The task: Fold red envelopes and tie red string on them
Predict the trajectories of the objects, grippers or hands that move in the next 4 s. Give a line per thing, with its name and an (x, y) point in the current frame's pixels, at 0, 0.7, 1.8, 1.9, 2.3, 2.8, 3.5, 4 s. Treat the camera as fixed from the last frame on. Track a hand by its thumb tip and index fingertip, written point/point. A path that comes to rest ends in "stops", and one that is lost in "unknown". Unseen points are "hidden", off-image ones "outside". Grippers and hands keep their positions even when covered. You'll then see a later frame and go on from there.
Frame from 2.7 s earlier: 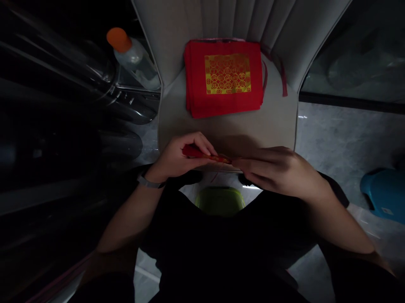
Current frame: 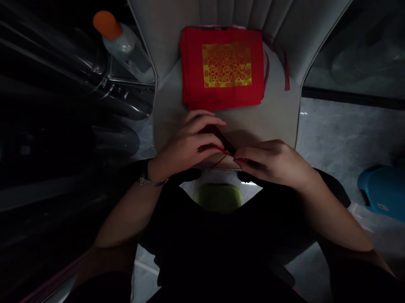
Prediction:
folded red paper with gold foil: (228, 148) (230, 148) (229, 150) (229, 150) (227, 147) (234, 151) (238, 150) (234, 158)
left hand: (223, 149)/(222, 150) (224, 149)/(230, 140) (224, 160)/(224, 149) (224, 159)/(221, 151) (218, 158)/(218, 158) (214, 165)/(219, 167) (217, 170)/(233, 169) (218, 173)/(233, 171)
right hand: (240, 160)/(234, 162) (239, 157)/(234, 145) (238, 157)/(235, 155) (238, 158)/(234, 153) (240, 160)/(232, 148) (247, 168)/(248, 168) (245, 171)/(233, 162) (243, 174)/(238, 167)

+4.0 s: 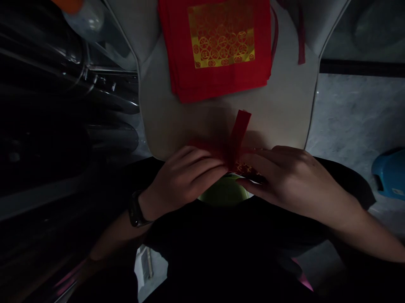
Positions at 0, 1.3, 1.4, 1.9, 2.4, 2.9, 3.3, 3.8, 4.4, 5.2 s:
folded red paper with gold foil: (234, 157) (227, 148) (226, 148) (227, 149) (228, 149) (227, 149) (227, 149) (219, 144) (229, 142) (229, 116)
thin red string: hidden (218, 164) (218, 165) (217, 164) (216, 165) (216, 165) (216, 166) (220, 159) (228, 162) hidden
left hand: (216, 175)/(233, 173) (223, 151)/(228, 148) (223, 151)/(227, 148) (224, 150)/(228, 147) (223, 151)/(228, 148) (223, 152)/(227, 149) (225, 151)/(227, 148) (210, 159)/(205, 123) (216, 146)/(213, 137) (205, 104)/(208, 112)
right hand: (245, 175)/(239, 167) (238, 153)/(227, 149) (238, 154)/(225, 150) (241, 155)/(226, 151) (240, 156)/(228, 152) (241, 156)/(226, 154) (239, 156)/(227, 150) (242, 146)/(235, 146) (243, 147)/(245, 148) (236, 145)/(227, 126)

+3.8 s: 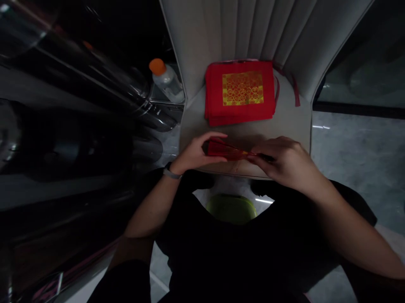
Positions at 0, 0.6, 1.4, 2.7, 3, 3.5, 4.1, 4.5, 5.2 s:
folded red paper with gold foil: (237, 153) (244, 153) (245, 135) (246, 144) (248, 143) (252, 147) (253, 147) (252, 145) (242, 143)
thin red string: (236, 164) (242, 167) hidden hidden hidden (256, 169) (252, 166) (249, 164) (249, 161)
left hand: (229, 163)/(227, 138) (235, 153)/(232, 149) (229, 126)/(229, 132) (241, 163)/(241, 163) (238, 161)/(238, 161) (253, 166)/(255, 165) (258, 165)/(251, 172) (253, 159)/(248, 157) (244, 160)/(247, 158)
right hand: (253, 155)/(248, 156) (253, 157)/(255, 159) (249, 155)/(244, 141) (250, 165)/(245, 164) (262, 167)/(259, 165) (262, 174)/(256, 172) (252, 168)/(254, 155) (251, 168)/(252, 169) (249, 160)/(257, 160)

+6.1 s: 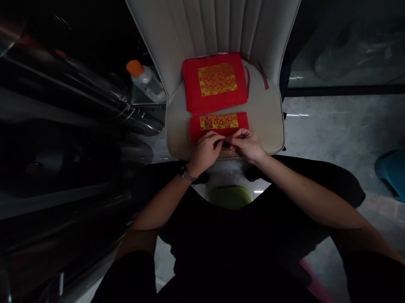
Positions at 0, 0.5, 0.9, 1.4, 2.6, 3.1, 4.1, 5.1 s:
thin red string: (226, 141) (223, 137) (222, 137) (218, 136) (216, 144) (213, 143) (216, 141) (217, 140)
left hand: (222, 141)/(227, 139) (221, 136)/(222, 135) (223, 136)/(221, 137) (217, 140)/(219, 136) (217, 146)/(216, 147) (211, 145)/(211, 145) (204, 152)/(207, 152) (203, 154)/(207, 154)
right hand: (225, 138)/(235, 139) (221, 140)/(223, 136) (218, 141)/(219, 138) (215, 137)/(218, 139) (214, 145)/(217, 144) (214, 142)/(218, 143) (229, 131)/(228, 133) (230, 127)/(229, 129)

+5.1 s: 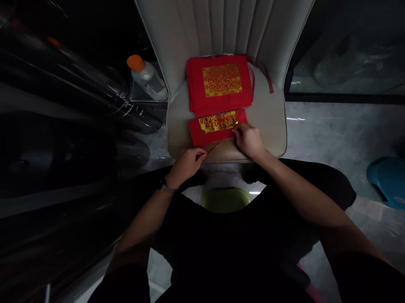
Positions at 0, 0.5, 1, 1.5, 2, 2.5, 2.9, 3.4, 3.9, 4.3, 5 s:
folded red paper with gold foil: (218, 126) (218, 127) (220, 127) (228, 131) (235, 126) (218, 81) (239, 131) (237, 126) (237, 129) (236, 128) (239, 124)
thin red string: (219, 142) (219, 141) (217, 145) (239, 146) (248, 144) (234, 73) (232, 123) (234, 126) (235, 130) (236, 132) hidden
left hand: (205, 156)/(208, 157) (203, 153)/(205, 154) (216, 129)/(212, 118) (221, 123)/(217, 117) (226, 120)/(222, 121) (214, 106)/(190, 98) (213, 129)/(204, 134) (248, 139)/(245, 131) (231, 123)/(229, 117) (227, 115)/(225, 115) (232, 133)/(232, 106)

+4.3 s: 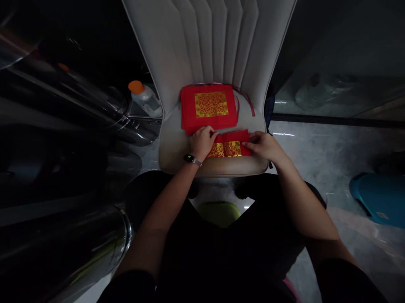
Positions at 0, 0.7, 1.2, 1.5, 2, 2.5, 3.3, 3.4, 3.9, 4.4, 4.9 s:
left hand: (216, 133)/(214, 132) (219, 149)/(218, 127) (221, 152)/(224, 144) (222, 150)/(225, 141) (223, 152)/(224, 136) (223, 154)/(226, 138) (229, 153)/(232, 145) (230, 153)/(232, 145) (229, 153)/(235, 145) (228, 151)/(233, 139) (228, 151)/(233, 139)
right hand: (242, 144)/(248, 140) (240, 136)/(249, 130) (237, 140)/(243, 135) (239, 137)/(241, 137) (237, 145)/(231, 141) (235, 157)/(225, 148) (247, 155)/(241, 151) (249, 154)/(242, 150) (242, 158)/(234, 152) (245, 161)/(238, 153) (255, 149)/(249, 140)

